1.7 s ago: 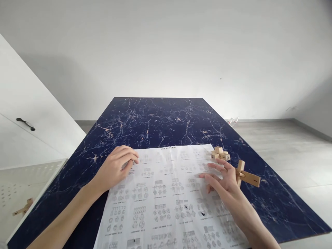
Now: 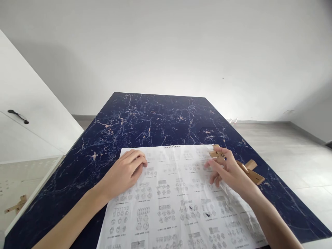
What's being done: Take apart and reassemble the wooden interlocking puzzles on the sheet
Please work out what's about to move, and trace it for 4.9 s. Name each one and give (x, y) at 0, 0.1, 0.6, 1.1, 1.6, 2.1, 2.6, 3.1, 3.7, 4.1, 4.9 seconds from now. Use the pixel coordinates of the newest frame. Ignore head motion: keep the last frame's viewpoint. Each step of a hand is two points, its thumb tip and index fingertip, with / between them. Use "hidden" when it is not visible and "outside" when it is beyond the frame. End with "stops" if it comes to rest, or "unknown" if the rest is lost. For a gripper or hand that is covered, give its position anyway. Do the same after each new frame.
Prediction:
light wooden notched block marked 1: (217, 153) (217, 153) (218, 152) (212, 151) (170, 154) (156, 167) (159, 169) (159, 172) (159, 184) (158, 187) (158, 166)
light wooden notched block marked 2: (218, 155) (217, 155) (218, 154) (213, 154) (169, 158) (157, 169) (159, 172) (157, 174) (160, 172) (161, 175) (165, 159)
light wooden notched block marked 3: (219, 156) (219, 156) (220, 154) (215, 154) (172, 156) (159, 168) (160, 171) (160, 173) (165, 175) (165, 178) (160, 161)
left hand: (144, 164)/(147, 169) (144, 165)/(148, 170) (145, 167)/(148, 172) (146, 167)/(149, 172) (156, 173)/(154, 155) (164, 177)/(162, 161) (163, 173)/(165, 164) (162, 171)/(164, 166) (160, 167)/(166, 178) (163, 171)/(169, 183) (157, 158)/(156, 173)
right hand: (206, 158)/(214, 153) (207, 159)/(216, 151) (210, 157)/(222, 150) (205, 160)/(210, 150) (178, 159)/(178, 159) (168, 169)/(165, 164) (167, 170)/(167, 173) (166, 177)/(166, 173) (170, 180)/(165, 175) (168, 184)/(161, 177) (168, 166)/(167, 165)

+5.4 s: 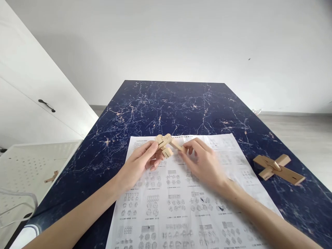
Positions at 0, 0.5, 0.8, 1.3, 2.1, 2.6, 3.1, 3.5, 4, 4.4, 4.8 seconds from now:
light wooden notched block marked 1: (164, 147) (170, 150) (169, 149) (162, 146) (161, 160) (159, 165) (143, 150) (141, 148) (140, 146) (140, 146) (137, 144)
light wooden notched block marked 2: (168, 140) (175, 147) (175, 152) (182, 140) (173, 154) (167, 160) (149, 144) (144, 145) (142, 144) (142, 144) (137, 145)
light wooden notched block marked 3: (175, 145) (175, 157) (176, 158) (175, 152) (167, 157) (162, 164) (145, 148) (142, 148) (140, 148) (140, 148) (135, 150)
left hand: (161, 142)/(164, 156) (168, 149)/(170, 153) (168, 151)/(169, 162) (159, 151)/(155, 151) (166, 169)/(163, 154) (173, 170)/(168, 154) (152, 148)/(150, 138) (148, 145)/(142, 142) (145, 143)/(141, 137) (146, 143)/(141, 136) (156, 149)/(154, 142)
right hand: (181, 151)/(182, 153) (174, 161)/(176, 164) (177, 160)/(178, 166) (187, 147)/(188, 151) (179, 161)/(177, 158) (177, 165)/(170, 161) (178, 163)/(170, 162) (178, 163)/(170, 163) (208, 182)/(197, 178) (298, 171)/(291, 164) (286, 166)/(296, 190)

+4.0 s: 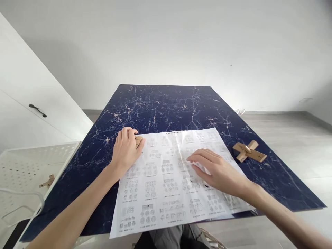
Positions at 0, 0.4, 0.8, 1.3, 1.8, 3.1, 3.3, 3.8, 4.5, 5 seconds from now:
light wooden notched block marked 2: (140, 140) (139, 139) (136, 140) (132, 142) stops
light wooden notched block marked 3: (138, 143) (137, 143) (134, 144) (129, 146) stops
brown wooden slat with cross-shaped slot: (250, 152) (250, 152) (250, 151) (194, 157) (169, 161) (185, 151) (183, 152) (177, 150) stops
brown wooden slat with oval slot: (247, 149) (249, 148) (247, 148) (194, 158) (170, 161) (165, 151) (166, 152) (169, 158) (172, 151) (165, 146)
brown wooden slat with side notch: (247, 151) (248, 150) (246, 149) (194, 159) (170, 167) (166, 156) (166, 158) (169, 164) (170, 168) (160, 161)
left hand: (142, 139)/(138, 134) (142, 139)/(138, 133) (152, 142)/(149, 136) (176, 178)/(174, 144) (176, 190)/(176, 148) (176, 173)/(167, 141) (177, 175)/(167, 143) (178, 183)/(171, 150) (179, 189)/(173, 151) (164, 147)/(169, 157)
right hand: (195, 165)/(187, 163) (257, 149)/(255, 146) (251, 148)/(261, 166) (202, 157)/(214, 175) (176, 157)/(186, 174) (190, 150)/(199, 164) (190, 152)/(194, 156) (178, 156)/(174, 156) (178, 151)/(176, 152) (175, 151)/(172, 152)

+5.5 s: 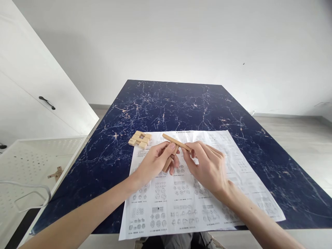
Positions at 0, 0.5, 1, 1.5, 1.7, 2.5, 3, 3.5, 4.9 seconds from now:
brown wooden slat with cross-shaped slot: (191, 150) (191, 150) (191, 150) (202, 156) (209, 160) (196, 163) (151, 162) (142, 157) (134, 154)
brown wooden slat with oval slot: (177, 143) (186, 136) (208, 147) (200, 148) (205, 152) (192, 156) (152, 156) (145, 151) (140, 146)
brown wooden slat with side notch: (170, 160) (171, 158) (182, 164) (195, 173) (204, 172) (191, 170) (146, 170) (138, 163) (129, 163)
left hand: (178, 143)/(180, 157) (180, 147)/(178, 161) (185, 165)/(183, 169) (199, 175)/(191, 173) (211, 180)/(207, 163) (198, 167)/(199, 159) (156, 165)/(159, 155) (149, 160)/(153, 149) (136, 137)/(132, 132)
right hand: (186, 147)/(186, 151) (191, 142)/(191, 146) (217, 149)/(215, 148) (211, 153)/(205, 151) (211, 153)/(203, 149) (219, 152)/(214, 149) (218, 154)/(214, 150) stops

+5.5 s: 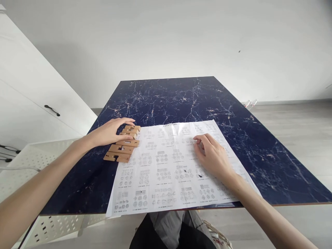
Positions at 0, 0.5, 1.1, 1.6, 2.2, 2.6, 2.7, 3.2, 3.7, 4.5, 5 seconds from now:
light wooden notched block marked 1: (132, 128) (131, 125) (178, 142) (175, 142) (173, 148) (168, 150) (168, 149) (167, 142) (169, 144) (154, 142) (152, 133)
light wooden notched block marked 2: (130, 132) (130, 129) (177, 148) (175, 153) stops
light wooden notched block marked 3: (129, 136) (129, 133) (176, 154) (178, 155) (180, 162) (181, 161) (181, 161) (180, 162) (185, 163) (198, 145) (165, 129)
left hand: (135, 137)/(135, 123) (135, 135)/(133, 120) (182, 159)/(182, 136) (176, 167)/(175, 143) (173, 168)/(176, 154) (171, 163)/(170, 156) (171, 162)/(168, 155) (168, 153)/(164, 149) (164, 143)/(166, 143) (156, 133)/(157, 138) (158, 135)/(163, 139)
right hand: (197, 144)/(194, 142) (197, 144)/(194, 142) (196, 143)/(193, 141) (194, 146)/(190, 143) (191, 155)/(183, 151) (193, 155)/(185, 152) (193, 154)/(184, 152) (190, 159)/(181, 157) (188, 162)/(186, 162) (193, 132)/(192, 144) (167, 127)/(165, 135)

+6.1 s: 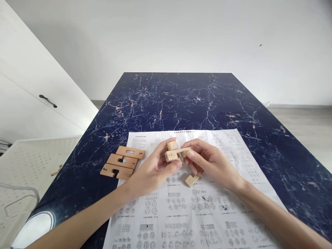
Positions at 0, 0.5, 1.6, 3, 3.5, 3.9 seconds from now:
light wooden notched block marked 1: (172, 148) (177, 151) (184, 169) (183, 176) (184, 166) (174, 153)
light wooden notched block marked 3: (178, 154) (178, 159) (181, 169) (182, 165) (179, 156) (172, 147)
left hand: (182, 160)/(181, 141) (184, 165)/(180, 142) (190, 178)/(193, 153) (182, 158)/(187, 157) (194, 186)/(187, 152) (182, 164)/(178, 145)
right hand: (186, 151)/(181, 151) (183, 156)/(182, 159) (189, 160)/(207, 178) (181, 160)/(196, 172) (188, 148)/(197, 171) (188, 190)/(188, 176)

